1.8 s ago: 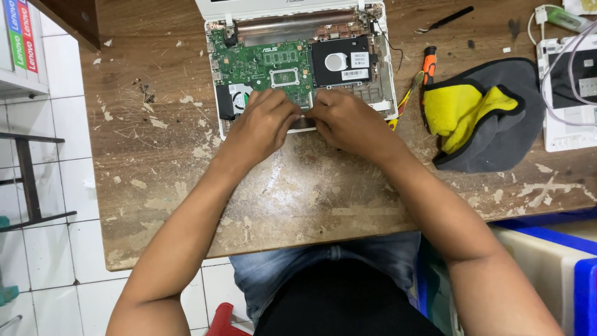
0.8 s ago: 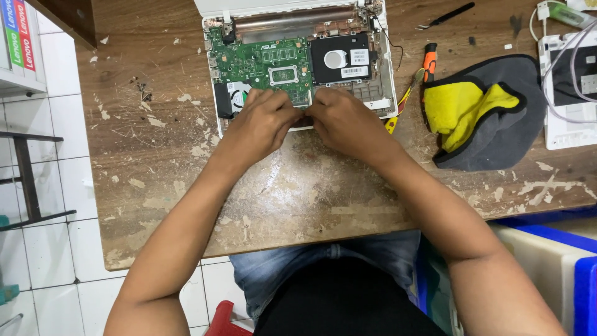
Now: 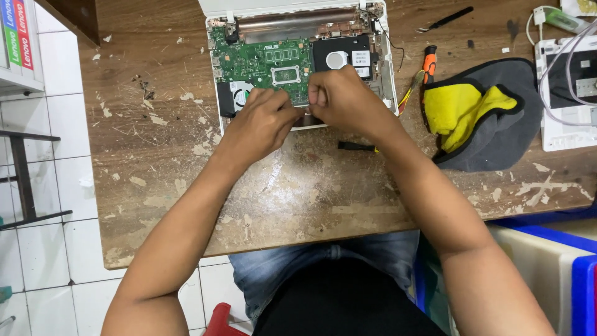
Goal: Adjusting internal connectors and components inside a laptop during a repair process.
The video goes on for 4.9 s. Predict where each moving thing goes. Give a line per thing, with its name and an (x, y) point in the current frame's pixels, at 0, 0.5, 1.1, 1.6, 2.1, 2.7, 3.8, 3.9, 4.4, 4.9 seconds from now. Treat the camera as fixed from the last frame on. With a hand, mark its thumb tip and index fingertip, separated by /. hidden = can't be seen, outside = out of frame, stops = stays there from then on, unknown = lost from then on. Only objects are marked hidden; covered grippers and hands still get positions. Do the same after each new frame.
left hand: (296, 117)/(296, 123) (297, 115)/(297, 121) (291, 107)/(297, 107) (290, 103)/(298, 101) (303, 116)/(298, 118) (302, 117)/(300, 118) (302, 112)/(298, 113) stops

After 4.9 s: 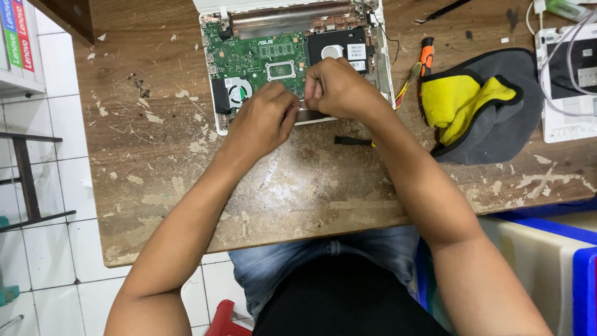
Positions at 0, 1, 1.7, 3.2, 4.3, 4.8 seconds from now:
left hand: (296, 106)/(295, 110) (293, 111)/(295, 116) (295, 116)/(297, 114) (291, 112)/(287, 112) (288, 117)/(285, 119) (291, 118)/(291, 119)

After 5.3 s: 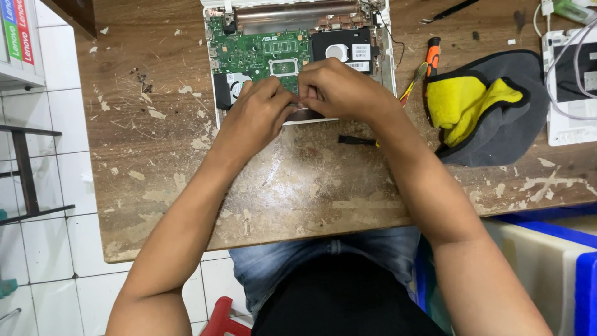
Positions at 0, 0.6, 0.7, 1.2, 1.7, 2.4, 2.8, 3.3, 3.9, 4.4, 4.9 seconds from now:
black laptop speaker module: hidden hidden hidden hidden (246, 115) (246, 115) (252, 115) (253, 114) (250, 104) (252, 103) (251, 110)
left hand: (295, 109)/(292, 103) (285, 104)/(295, 113) (283, 105)/(293, 113) (286, 122)/(286, 101) (260, 137)/(257, 81) (271, 128)/(259, 95) (265, 126)/(261, 110) (266, 128)/(266, 108) (268, 112)/(271, 90) (267, 114)/(268, 90) (258, 120)/(253, 113)
right hand: (305, 102)/(310, 104) (312, 103)/(311, 102) (314, 102)/(311, 101) (307, 96)/(309, 93) (297, 102)/(303, 99) (299, 112)/(295, 112) (301, 113)/(296, 114) (301, 113)/(296, 112) (360, 30)/(351, 30) (370, 28)/(360, 32) (301, 100)/(296, 97)

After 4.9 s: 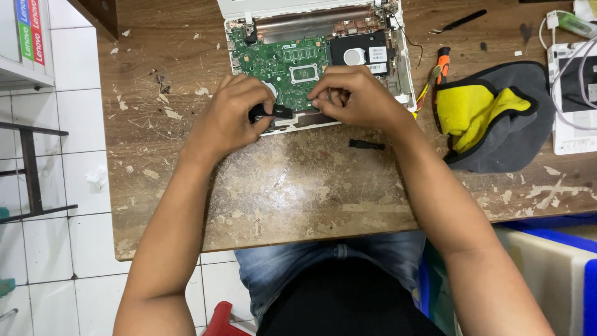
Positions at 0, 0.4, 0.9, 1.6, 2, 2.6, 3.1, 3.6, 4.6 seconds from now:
black laptop speaker module: (272, 111) (269, 119) (268, 119) (279, 119) (276, 122) (283, 116) (287, 115) (290, 113) (287, 109)
left hand: (274, 123)/(269, 115) (270, 132)/(272, 123) (269, 131)/(272, 112) (280, 116)/(287, 115) (288, 132)/(289, 120) (293, 125)/(293, 115) (295, 126)/(294, 113) (285, 121)/(296, 108) (292, 116)/(298, 102)
right hand: (316, 104)/(312, 101) (311, 111)/(306, 110) (311, 111)/(305, 110) (314, 112)/(308, 113) (319, 116)/(310, 114) (319, 118)/(312, 117) (310, 113)/(307, 110) (309, 111)/(313, 109) (309, 113)/(316, 115)

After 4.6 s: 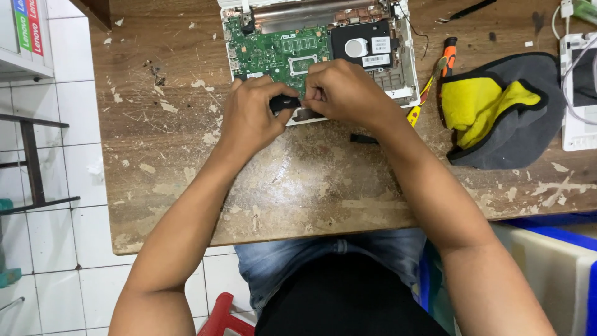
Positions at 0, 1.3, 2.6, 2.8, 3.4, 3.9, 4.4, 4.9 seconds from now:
black laptop speaker module: (285, 103) (278, 115) (274, 119) (271, 118) (272, 112) (267, 113) stops
left hand: (291, 110)/(297, 95) (284, 127)/(295, 110) (283, 127)/(288, 115) (281, 127)/(287, 114) (280, 123)/(287, 114) (269, 122)/(279, 110) (267, 130)/(274, 101) (249, 125)/(249, 107)
right hand: (308, 106)/(315, 109) (311, 108)/(300, 108) (313, 108)/(298, 107) (314, 107)/(297, 105) (313, 108)/(296, 110) (310, 107)/(297, 103) (301, 106)/(300, 101) (289, 108)/(283, 107)

